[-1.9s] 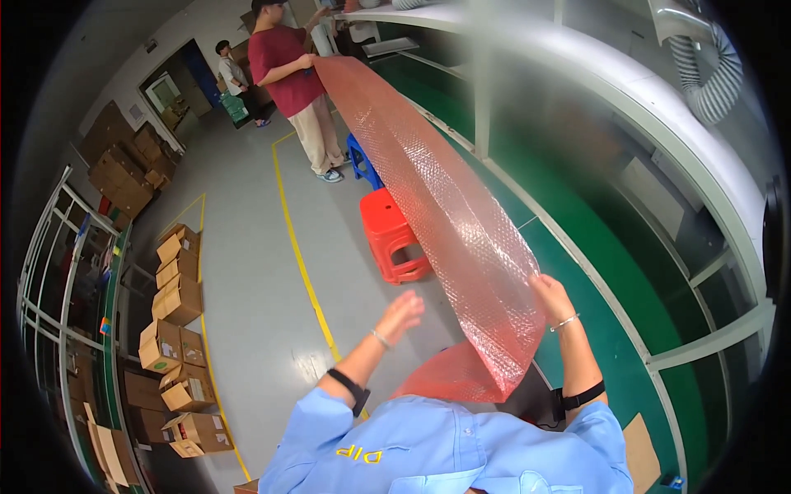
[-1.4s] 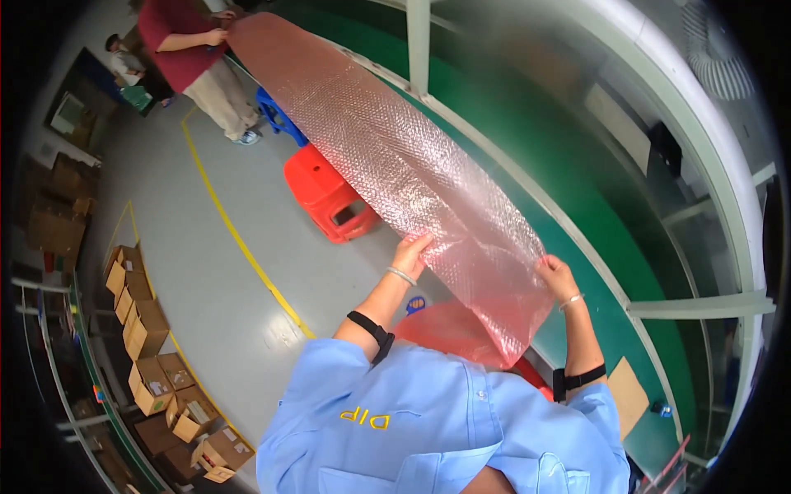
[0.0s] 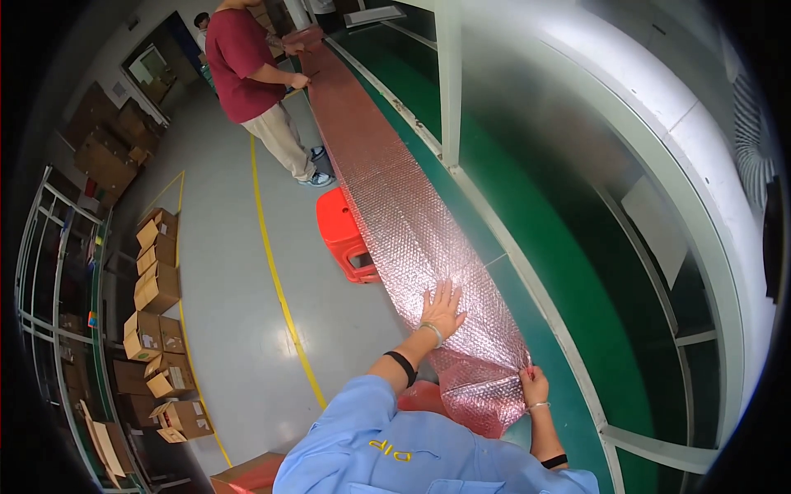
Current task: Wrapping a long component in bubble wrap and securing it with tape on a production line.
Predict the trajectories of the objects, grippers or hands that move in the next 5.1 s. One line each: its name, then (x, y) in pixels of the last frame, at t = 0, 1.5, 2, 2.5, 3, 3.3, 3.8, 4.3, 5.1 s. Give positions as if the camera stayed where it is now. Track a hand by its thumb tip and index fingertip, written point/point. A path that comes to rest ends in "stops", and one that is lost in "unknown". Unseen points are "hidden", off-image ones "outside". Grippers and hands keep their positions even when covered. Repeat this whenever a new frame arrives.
long pink bubble wrap sheet: (426, 259) (421, 247) (424, 248) (425, 249) (429, 251) (430, 253) (434, 259) (435, 263) (450, 326)
right hand: (522, 371)/(525, 374) (521, 370)/(527, 375) (520, 369)/(527, 373) (521, 367)/(528, 371) (522, 365)/(528, 369) (522, 364)/(527, 368) (520, 375)/(520, 378) (532, 371)/(531, 373) (503, 416)/(497, 413)

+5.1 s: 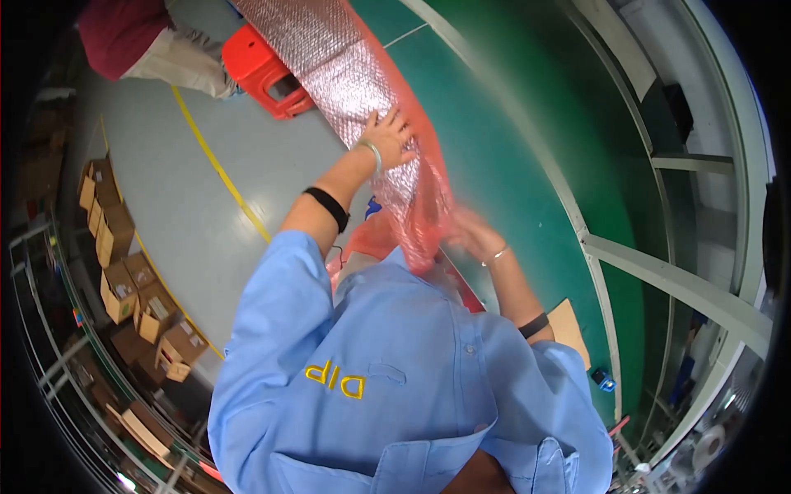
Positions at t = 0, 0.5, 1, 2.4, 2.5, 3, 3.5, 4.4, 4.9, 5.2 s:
long pink bubble wrap sheet: (371, 105) (424, 166) (426, 161) (423, 167) (433, 176) (435, 201) (430, 181) (440, 181) (434, 192) (437, 189)
left hand: (413, 153)/(418, 121) (402, 222)/(376, 203) (455, 276)/(450, 261) (444, 235)/(453, 234) (446, 243)/(455, 241) (435, 280)/(433, 277) (477, 253)/(478, 224) (484, 244)/(486, 205) (484, 255)/(486, 219) (484, 255)/(486, 219)
right hand: (459, 208)/(452, 207) (496, 171)/(493, 172) (504, 168)/(498, 165) (500, 268)/(497, 267) (500, 267)/(499, 267) (506, 246)/(504, 243) (506, 253)/(503, 252) (518, 252)/(517, 251) (507, 304)/(501, 301) (512, 299)/(509, 296)

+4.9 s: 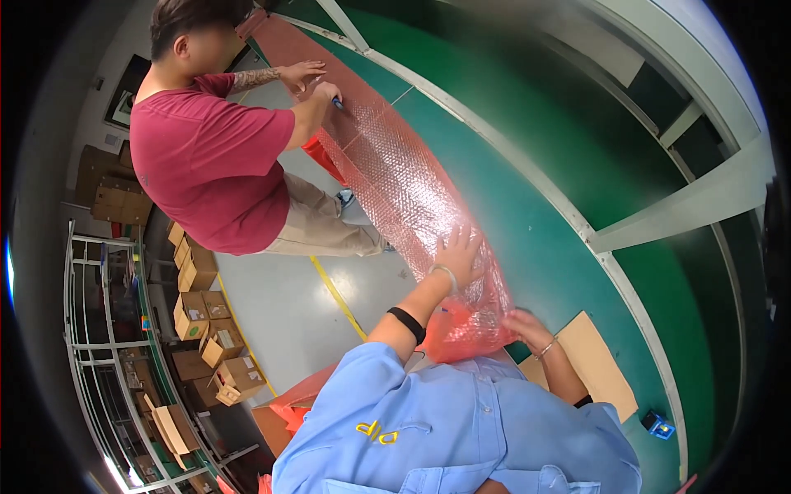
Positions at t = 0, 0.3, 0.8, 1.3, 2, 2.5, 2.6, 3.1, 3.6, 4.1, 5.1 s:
long pink bubble wrap sheet: (420, 210) (422, 207) (433, 220) (447, 230) (457, 240) (438, 229) (418, 215) (413, 231) (431, 258) (468, 280) (483, 305)
red plastic stool: hidden hidden hidden (518, 403) (518, 403) (518, 403) (518, 403) (546, 406) (522, 397) hidden hidden
left hand: (481, 270)/(478, 235) (480, 269)/(478, 234) (478, 283)/(476, 249) (475, 267)/(478, 228) (480, 259)/(485, 219) (450, 209)/(458, 182) (451, 197)/(458, 174) (444, 214)/(442, 194) (434, 229)/(445, 205) (477, 259)/(486, 224) (471, 361)/(447, 341)
right hand: (506, 319)/(503, 318) (516, 316)/(513, 314) (515, 296)/(513, 293) (514, 314)/(512, 315) (529, 308)/(533, 308) (535, 429)/(540, 431) (524, 457)/(523, 463) (507, 412)/(508, 411) (525, 402)/(528, 403) (509, 366)/(514, 359) (503, 356)/(495, 353)

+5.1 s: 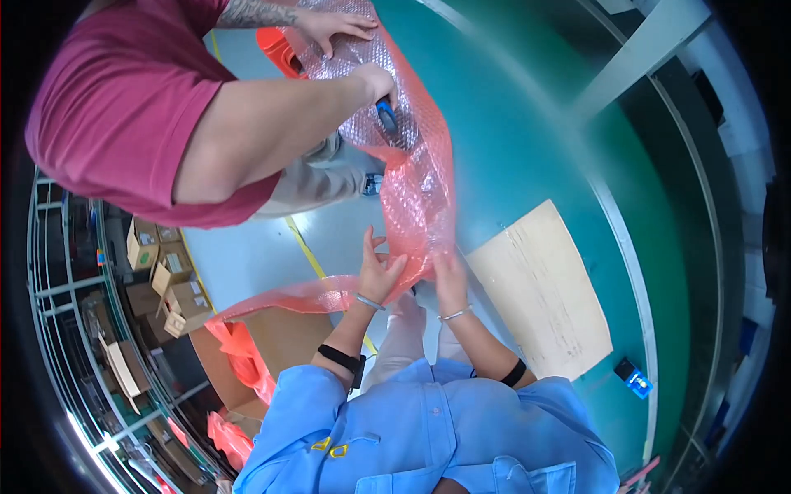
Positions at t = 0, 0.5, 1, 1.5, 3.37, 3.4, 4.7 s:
long pink bubble wrap sheet: (418, 185) (447, 201) (447, 211) (477, 237) (515, 263) (514, 263) (525, 258)
left hand: (401, 256)/(375, 229) (479, 301)/(464, 276) (447, 310)/(447, 303) (433, 302)/(438, 293) (503, 346)/(504, 335) (498, 344)/(496, 333) (538, 336)/(548, 299)
right hand: (438, 249)/(430, 246) (500, 243)/(490, 243) (524, 237)/(515, 232) (538, 274)/(534, 259) (575, 294)/(573, 294) stops

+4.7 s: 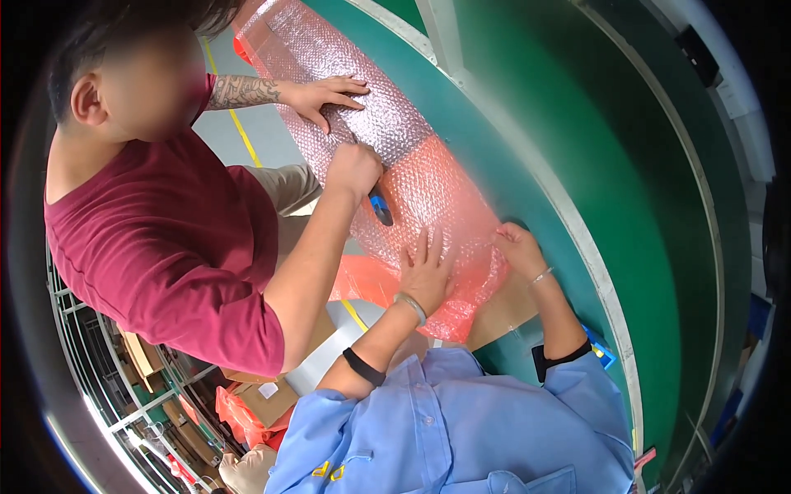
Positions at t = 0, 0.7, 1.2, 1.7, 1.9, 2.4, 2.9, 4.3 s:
long pink bubble wrap sheet: (426, 198) (449, 219) (460, 265) (469, 287) (462, 294) (459, 276) (445, 271) (456, 292)
blue tape dispenser: (601, 351) (601, 351) (601, 351) (601, 351) (601, 351) (597, 333) (632, 488) hidden
left hand: (454, 281)/(455, 239) (449, 295)/(456, 240) (448, 289)/(457, 238) (451, 281)/(458, 233) (450, 276)/(451, 231) (443, 258)/(451, 214) (443, 258)/(443, 209) (400, 342)/(393, 322)
right hand: (491, 236)/(494, 241) (497, 279)/(492, 272) (480, 316)/(472, 308) (497, 325)/(494, 315) (492, 349)/(490, 341) (598, 354)/(619, 343) outside (503, 320)/(497, 310)

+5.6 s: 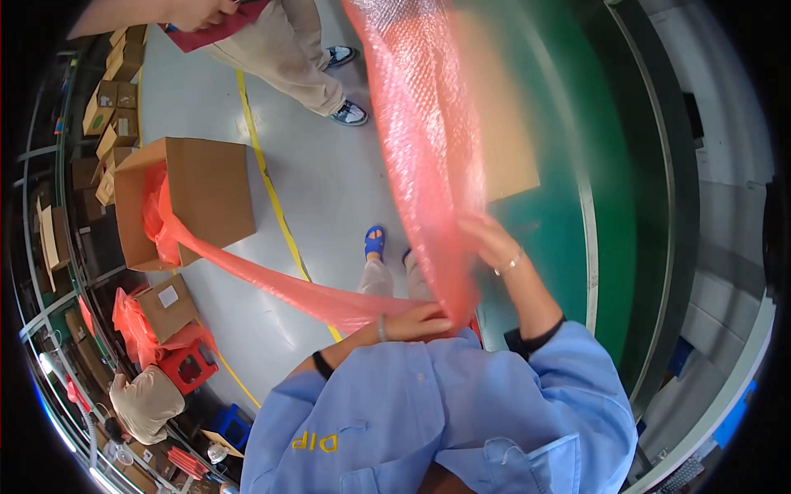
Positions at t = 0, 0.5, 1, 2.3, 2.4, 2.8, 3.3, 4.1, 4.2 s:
long pink bubble wrap sheet: (433, 173) (492, 151) (476, 210) (498, 224) (503, 221) (505, 215) (491, 220) stops
left hand: (448, 328)/(457, 315) (375, 326)/(386, 301) (427, 370)/(431, 368) (456, 274)/(458, 268) (451, 259)/(455, 253) (504, 274)/(514, 250) (459, 345)/(473, 338) (481, 322)/(510, 289) (478, 326)/(508, 292)
right hand: (464, 221)/(455, 212) (547, 250)/(541, 238) (514, 291)/(505, 284) (545, 315)/(543, 312) (543, 311)/(541, 308) stops

